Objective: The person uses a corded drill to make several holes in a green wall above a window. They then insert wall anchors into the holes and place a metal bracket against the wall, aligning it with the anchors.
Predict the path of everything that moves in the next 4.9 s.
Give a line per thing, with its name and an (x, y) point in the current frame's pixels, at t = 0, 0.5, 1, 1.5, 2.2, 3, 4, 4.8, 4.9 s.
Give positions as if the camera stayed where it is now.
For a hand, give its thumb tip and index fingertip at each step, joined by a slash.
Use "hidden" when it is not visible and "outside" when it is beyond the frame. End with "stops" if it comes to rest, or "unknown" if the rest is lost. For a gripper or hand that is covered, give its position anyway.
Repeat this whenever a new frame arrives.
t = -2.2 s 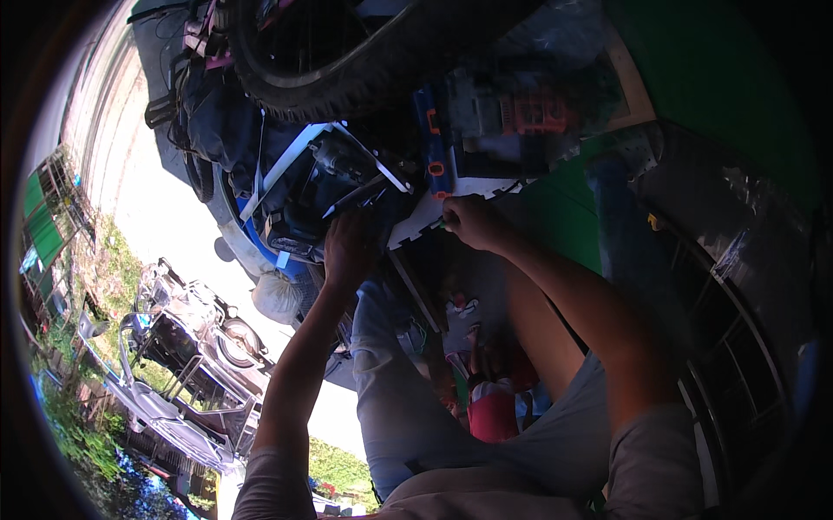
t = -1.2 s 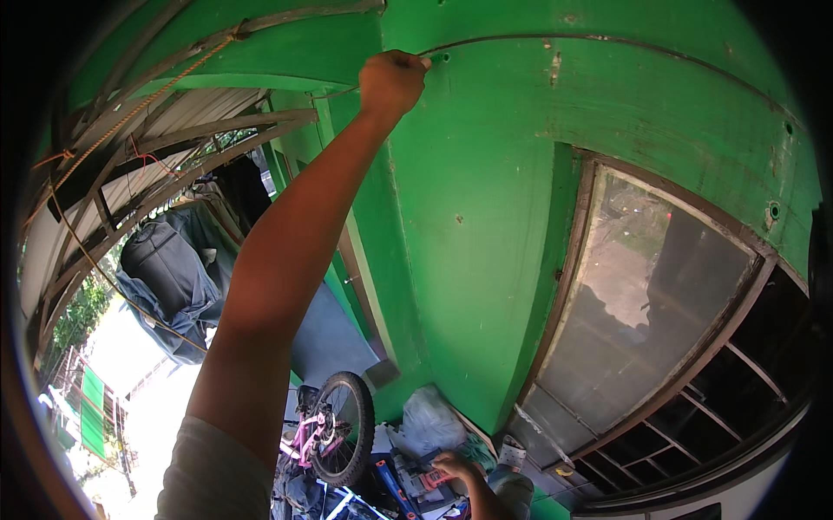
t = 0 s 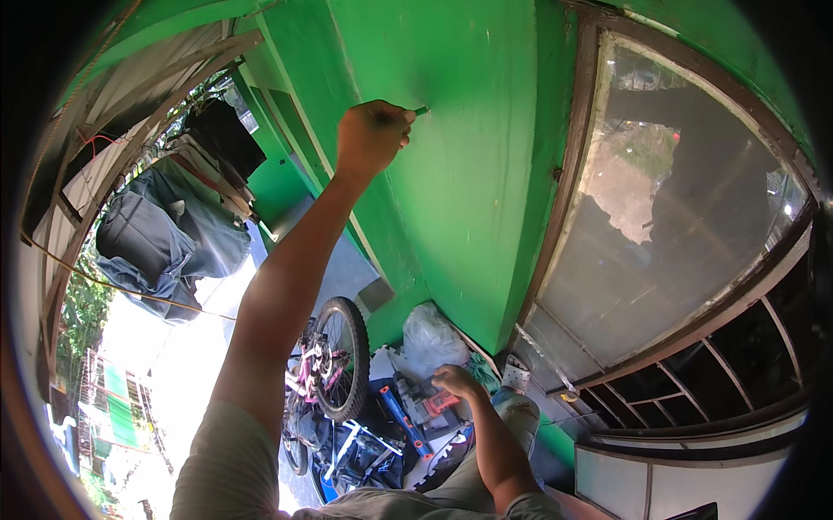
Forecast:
cordless impact wrench: (368, 446) (368, 446) (368, 446) (368, 446) (368, 446) (374, 445) (375, 506) stops
left hand: (412, 115)/(408, 122) (370, 62)/(359, 57) (371, 45)/(356, 34) (369, 295)/(365, 285) (370, 498)/(357, 486) (376, 465)/(367, 459) (392, 513)/(392, 503) (380, 518)/(382, 511) (382, 519)/(383, 512)
right hand: (432, 383)/(435, 375) (432, 383)/(436, 378) (420, 390)/(424, 383) (424, 412)/(430, 414) (439, 479)/(443, 477) (443, 485)/(447, 483) (387, 416)/(384, 410) (391, 418)/(394, 412) (388, 414)/(388, 404)

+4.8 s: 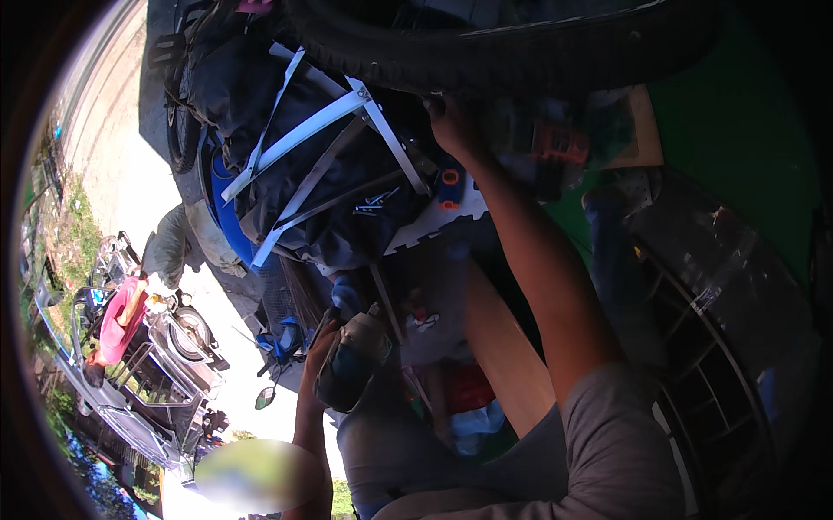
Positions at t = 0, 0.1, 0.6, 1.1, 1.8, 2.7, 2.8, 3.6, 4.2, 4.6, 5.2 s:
cordless impact wrench: (353, 359) (358, 355) (394, 323) (383, 320) (354, 341) (360, 388) (358, 389) (368, 398) (375, 409) (380, 410) (391, 421)
metal socket bit: hidden hidden hidden hidden (425, 193) (387, 330) (388, 330) (408, 330) (413, 346) (435, 367) (430, 293)
left hand: (361, 362)/(358, 335) (365, 366)/(360, 336) (410, 318)/(413, 297) (408, 320)/(406, 300) (389, 326)/(385, 301) (388, 372)/(384, 357) (391, 374)/(385, 355) (403, 402)/(388, 369) (410, 416)/(407, 385) (401, 429)/(395, 399) (437, 440)/(433, 404)
right hand: (427, 104)/(434, 93) (422, 91)/(429, 72) (422, 109)/(420, 95) (413, 105)/(416, 88) (444, 174)/(423, 171) (385, 307)/(382, 310) (387, 307)/(385, 311) (400, 308)/(397, 317) (407, 313)/(402, 324) (412, 335)/(419, 351) (430, 350)/(413, 327)

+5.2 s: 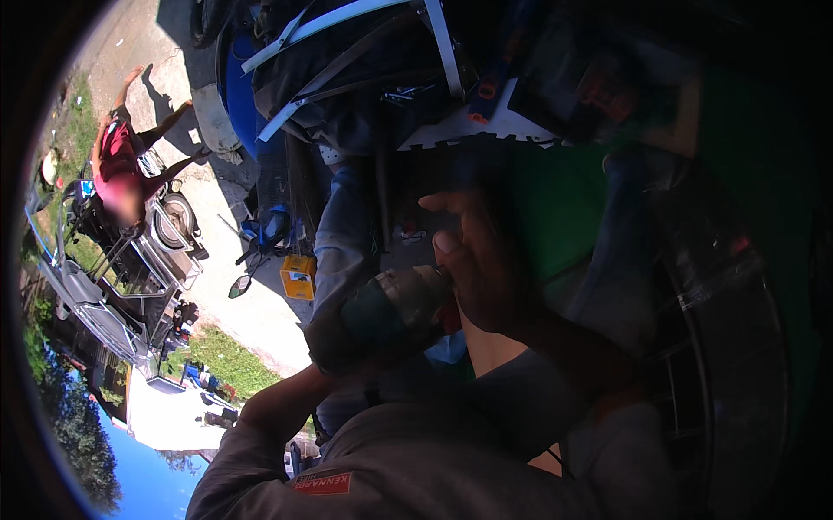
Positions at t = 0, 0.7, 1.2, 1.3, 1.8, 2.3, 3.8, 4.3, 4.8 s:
cordless impact wrench: (380, 313) (512, 175) (565, 188) (563, 187) (533, 197) (488, 229) hidden hidden hidden
metal socket bit: (454, 184) (461, 119) (516, 127) (509, 128) (466, 143) (443, 166) hidden hidden hidden
silver screw: hidden hidden hidden hidden (437, 107) (429, 126) (268, 78) hidden hidden
white triangular metal bracket: (341, 16) (341, 16) (341, 16) (341, 16) (341, 16) (341, 16) (320, 98) (290, 297) (348, 270)
left hand: (418, 346)/(423, 306) (423, 268)/(440, 221) (396, 108)/(400, 92) (399, 105)/(403, 87) (440, 105)/(449, 115) (437, 127)/(438, 140) (276, 114)/(281, 75) (375, 300)/(385, 252) (463, 348)/(533, 287)
right hand: (447, 237)/(431, 212) (480, 220)/(469, 202) (535, 204)/(539, 182) (531, 204)/(532, 181) (503, 214)/(508, 192) (495, 219)/(496, 190) (456, 58)/(472, 39) (365, 258)/(352, 248) (529, 449)/(544, 387)

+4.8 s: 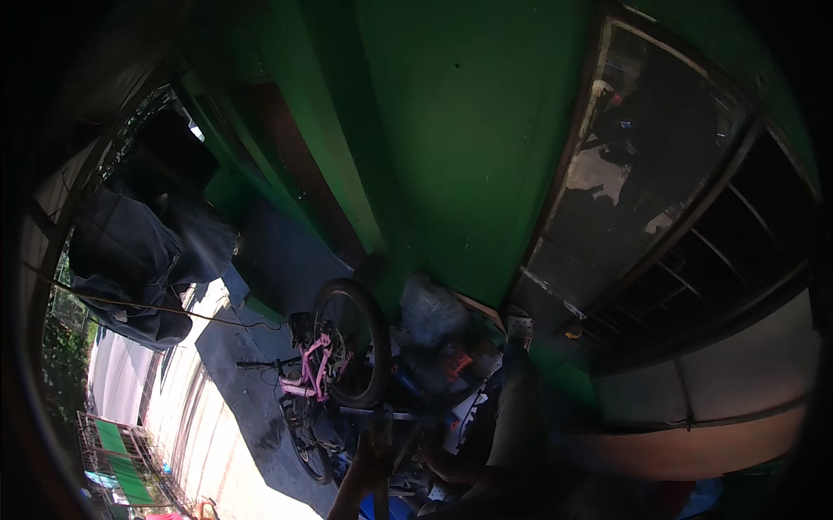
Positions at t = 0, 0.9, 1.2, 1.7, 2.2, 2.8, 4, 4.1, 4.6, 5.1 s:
silver screw: hidden hidden (352, 167) outside outside hidden hidden hidden hidden (451, 434)
white triangular metal bracket: (381, 468) (371, 199) (334, 88) outside outside hidden hidden hidden outside (410, 426)
left hand: (391, 457)/(385, 439) (298, 476)/(226, 378) (264, 306)/(225, 270) (222, 130)/(207, 143) (186, 197)/(182, 206) unknown
right hand: (389, 452)/(386, 445) (344, 220)/(337, 237) (322, 86)/(331, 121) outside outside unknown

